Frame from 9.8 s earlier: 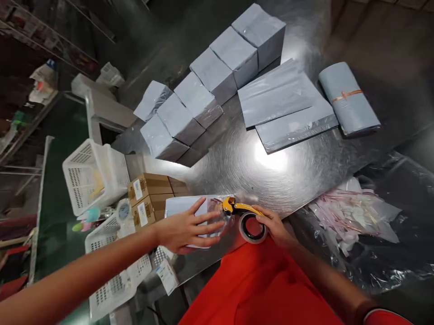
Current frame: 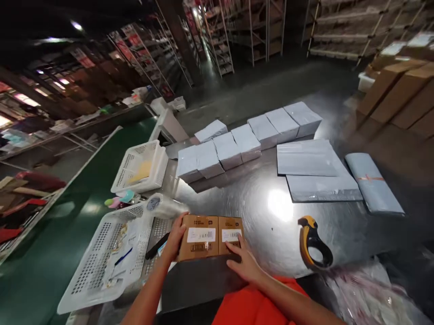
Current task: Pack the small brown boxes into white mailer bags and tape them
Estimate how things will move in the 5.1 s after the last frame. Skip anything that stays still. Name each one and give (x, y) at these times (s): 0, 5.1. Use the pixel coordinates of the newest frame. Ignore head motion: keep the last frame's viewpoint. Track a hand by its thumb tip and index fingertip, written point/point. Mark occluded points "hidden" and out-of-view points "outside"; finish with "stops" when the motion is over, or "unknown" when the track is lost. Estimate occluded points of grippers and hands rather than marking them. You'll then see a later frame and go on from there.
small brown box with label: (231, 236) (232, 226)
right hand: (228, 263)/(227, 242) (233, 237)/(241, 216)

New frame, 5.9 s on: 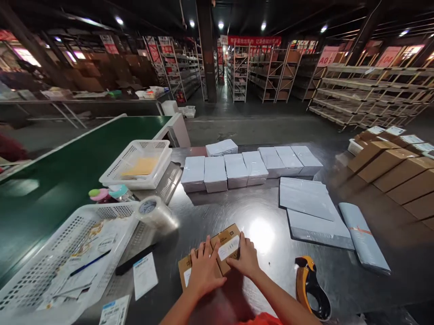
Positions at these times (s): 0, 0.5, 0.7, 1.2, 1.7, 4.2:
box wrapped in white mailer bag: (193, 172) (193, 172) (193, 172) (193, 172) (194, 168) (242, 291)
small brown box with label: (196, 268) (180, 252) (175, 241) (172, 244) (174, 237) (172, 243)
small brown box with label: (228, 247) (195, 218) (184, 210) stops
left hand: (222, 279)/(218, 242) (197, 229)/(180, 221) (189, 218)/(170, 217) (188, 220)/(170, 215) (188, 221)/(171, 216) (220, 247)/(227, 255)
right hand: (229, 260)/(239, 233) (238, 243)/(240, 228) (253, 251)/(256, 240) (237, 231)/(237, 219) (195, 184)/(190, 172) (263, 298)/(259, 272)

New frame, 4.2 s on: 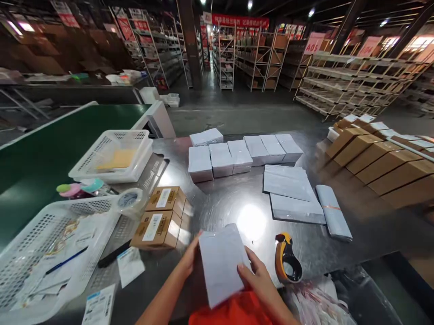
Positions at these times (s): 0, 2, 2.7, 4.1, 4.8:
box wrapped in white mailer bag: (224, 264) (222, 243) (228, 251) (227, 249) (224, 248)
left hand: (204, 229)/(212, 236) (194, 280)/(193, 231) (208, 263)/(208, 249) (212, 253)/(210, 248) (85, 274)/(89, 274)
right hand: (239, 266)/(239, 247) (252, 243)/(249, 234) (256, 257)/(253, 247) (234, 254)/(230, 245) (213, 253)/(213, 243)

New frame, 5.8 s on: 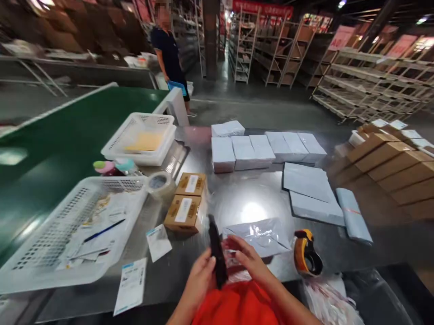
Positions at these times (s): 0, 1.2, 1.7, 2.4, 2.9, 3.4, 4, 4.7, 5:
box wrapped in white mailer bag: (256, 240) (255, 248) (253, 244) (255, 244) (258, 246) (256, 247) (256, 256) (259, 259) (264, 255)
black utility knife: hidden (253, 249) (295, 244) (275, 222) (273, 227) stops
right hand: (236, 253)/(229, 241) (268, 264)/(260, 254) (296, 255)/(291, 253) (276, 224)/(274, 218) (248, 242)/(245, 231) (246, 243)/(244, 230) (245, 255)/(240, 236) (257, 242)/(250, 230) (273, 228)/(265, 224)

